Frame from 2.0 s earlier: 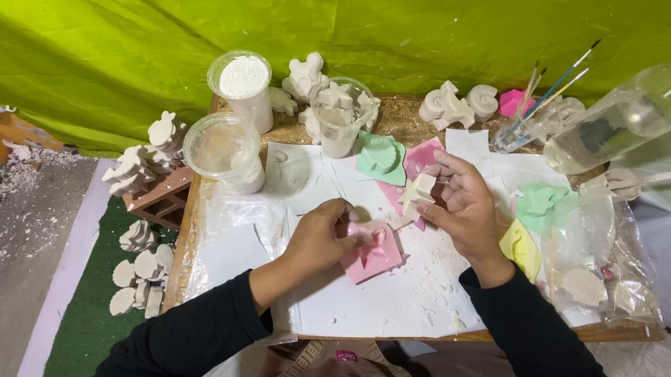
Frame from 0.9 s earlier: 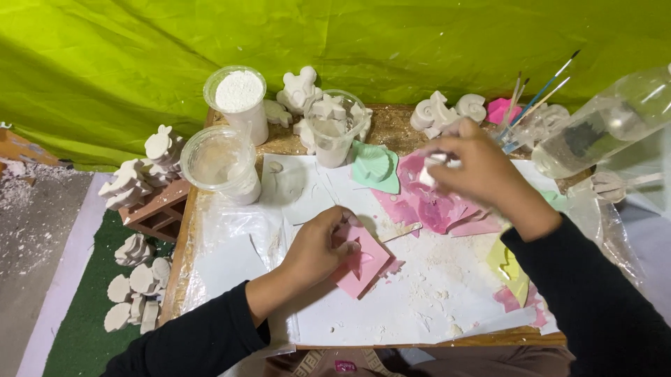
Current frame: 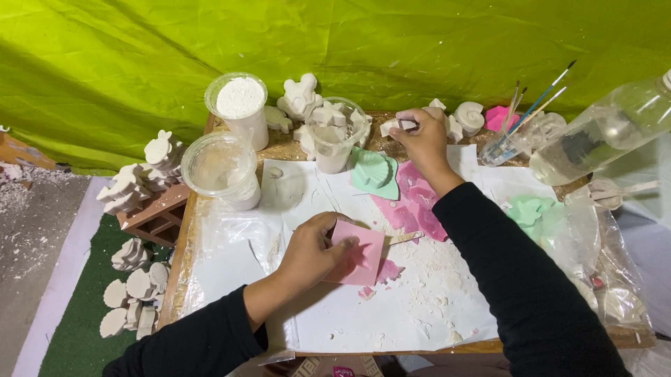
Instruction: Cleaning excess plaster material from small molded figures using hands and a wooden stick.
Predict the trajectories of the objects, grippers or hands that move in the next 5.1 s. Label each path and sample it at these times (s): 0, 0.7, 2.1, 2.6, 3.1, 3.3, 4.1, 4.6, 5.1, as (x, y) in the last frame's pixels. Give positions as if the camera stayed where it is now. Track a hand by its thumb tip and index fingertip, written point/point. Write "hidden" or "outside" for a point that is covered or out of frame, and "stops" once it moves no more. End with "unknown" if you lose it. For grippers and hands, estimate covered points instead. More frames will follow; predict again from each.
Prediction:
white plaster star: (396, 127) (400, 138) (377, 106) (387, 120) stops
pink starfish mold: (354, 253) (359, 248) (353, 241) (352, 234) (357, 229) (363, 218) (368, 222) (369, 223) (366, 245)
left hand: (351, 240)/(350, 227) (347, 237)/(347, 224) (343, 229)/(346, 218) (337, 222)/(341, 211) (340, 216)/(340, 208) (338, 218)/(343, 208) (352, 230)/(353, 210) (355, 238)/(357, 219) (361, 248)/(366, 239)
right hand: (392, 131)/(400, 113) (396, 152)/(405, 129) (386, 120)/(383, 104) (396, 133)/(390, 119) (374, 242)/(367, 222) (382, 229)/(382, 208) (405, 215)/(400, 208) (409, 222)/(397, 186) (379, 255)/(374, 227)

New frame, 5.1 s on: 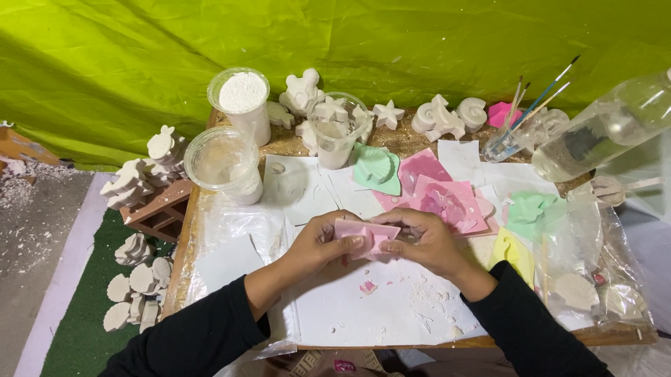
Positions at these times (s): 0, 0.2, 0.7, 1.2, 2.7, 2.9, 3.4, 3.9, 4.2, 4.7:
pink starfish mold: (366, 239) (369, 246) (371, 241) (407, 211) (436, 182) (438, 174) (379, 255) (369, 276) (361, 264) (361, 264)
left hand: (361, 242)/(366, 233) (365, 243)/(364, 240) (360, 230)/(353, 236) (336, 200)/(346, 225) (356, 225)/(352, 215) (344, 216)/(343, 224) (342, 213)/(337, 210) (334, 210)/(338, 206) (343, 214)/(339, 208) (344, 215)/(342, 215)
right hand: (379, 248)/(374, 221) (379, 244)/(374, 232) (388, 228)/(388, 234) (441, 188)/(434, 199) (446, 188)/(455, 155) (455, 177)/(458, 159) (389, 251)/(380, 228) (373, 278)/(365, 245) (378, 248)/(372, 217) (454, 202)/(455, 182)

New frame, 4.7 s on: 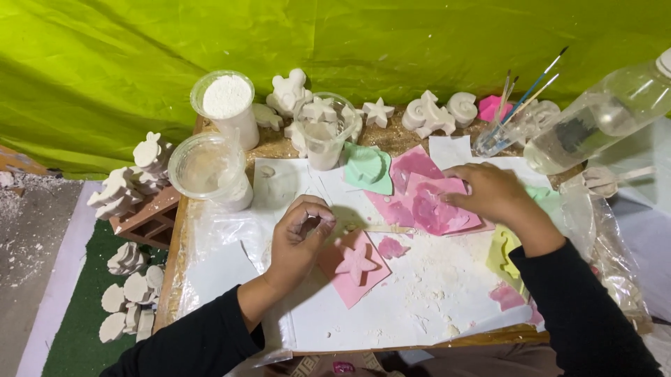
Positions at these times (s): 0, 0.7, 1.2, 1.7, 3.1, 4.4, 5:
stack of pink molds: (432, 199) (418, 194) (414, 190) (409, 193) (440, 178) (320, 201) (320, 201)
light pink oval mold: (463, 221) (463, 221) (463, 221) (463, 221) (463, 221) (463, 221) (445, 218)
left hand: (335, 219)/(332, 219) (335, 220)/(335, 219) (336, 221)/(336, 220) (337, 221)/(337, 221) (311, 209)/(306, 196) (333, 228)/(315, 201) (338, 228)/(324, 201)
right hand: (447, 200)/(447, 179) (423, 192)/(422, 165) (418, 198)/(418, 173) (413, 195)/(401, 164) (450, 179)/(448, 152) (404, 175)/(404, 160) (420, 204)/(422, 187)

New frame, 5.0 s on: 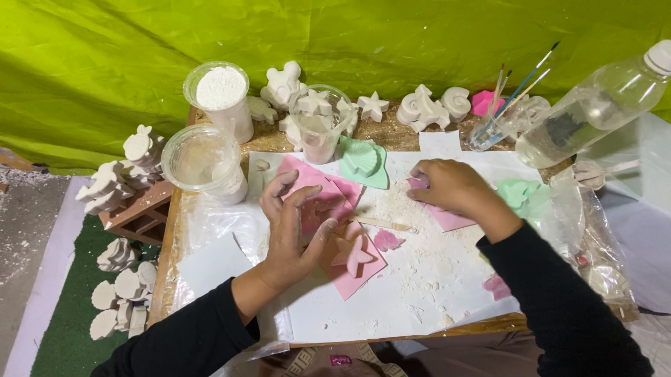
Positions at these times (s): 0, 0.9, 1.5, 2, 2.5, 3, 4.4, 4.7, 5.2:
pink starfish mold: (353, 259) (353, 259) (353, 259) (353, 259) (336, 260) (449, 201) (439, 199) stops
light pink oval mold: (440, 206) (455, 190) (436, 155) (426, 160) (432, 156) stops
white plaster dolphin figure: (429, 109) (429, 109) (429, 109) (429, 109) (429, 109) (429, 109) (422, 102) (429, 105) (354, 248)
left hand: (334, 219)/(321, 192) (338, 223)/(329, 197) (335, 221)/(329, 199) (328, 207)/(328, 219) (311, 198)/(317, 199) (291, 226)/(283, 228) (292, 266)/(287, 264) (287, 271)/(284, 265) (340, 226)/(378, 238)
right hand: (414, 196)/(416, 180) (459, 191)/(453, 171) (431, 155)/(443, 136) (413, 179)/(417, 162) (343, 271)/(347, 260) (445, 210)/(456, 188) (418, 127)/(420, 85) (430, 122)/(435, 92) (362, 254)/(343, 242)

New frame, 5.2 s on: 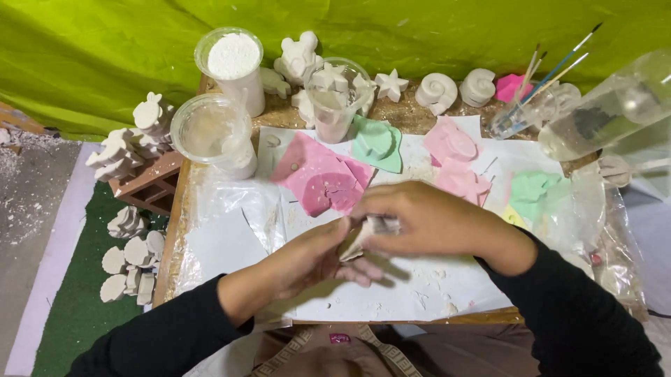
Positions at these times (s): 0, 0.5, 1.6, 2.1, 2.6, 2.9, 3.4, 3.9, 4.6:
white plaster dolphin figure: (364, 237) (357, 202) (326, 203) stops
flat wooden stick: (393, 209) (392, 207) (336, 188) (325, 202) (324, 207) (339, 191) (340, 189) (328, 208) (323, 208)
left hand: (353, 214)/(390, 228) (344, 206)/(365, 202) (317, 190)/(342, 188) (322, 193)/(344, 183) (323, 179)/(342, 175) (316, 188)/(337, 183) (318, 196)/(345, 190) (317, 181)/(341, 182) (314, 187)/(341, 168)
right hand: (372, 244)/(353, 229) (409, 211)/(408, 209) (356, 199)/(342, 184) (343, 213)/(328, 197) (343, 223)/(327, 207) (356, 210)/(344, 189) (358, 209)/(346, 187) (343, 219)/(330, 204) (342, 219)/(326, 203)

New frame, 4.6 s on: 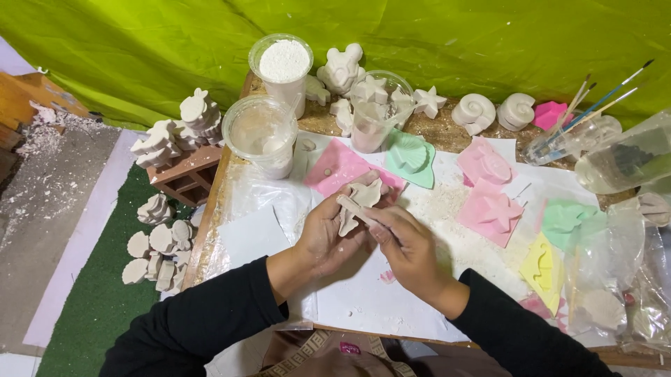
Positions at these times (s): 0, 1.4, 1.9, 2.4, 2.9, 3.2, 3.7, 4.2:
flat wooden stick: (360, 213) (394, 184) (387, 192) (381, 205) (381, 201) (377, 201) (382, 200) (365, 213)
left hand: (350, 192)/(376, 176) (362, 194)/(386, 175) (362, 197)/(383, 178) (364, 208)/(386, 183) (363, 198)/(387, 172) (356, 194)/(385, 178) (355, 192)/(381, 181) (348, 190)/(376, 171)
right hand: (376, 225)/(362, 208) (406, 208)/(400, 182) (400, 213)/(392, 190) (397, 225)/(386, 209) (397, 218)/(387, 198) (396, 214)/(382, 201) (394, 220)/(384, 200) (382, 225)/(370, 209)

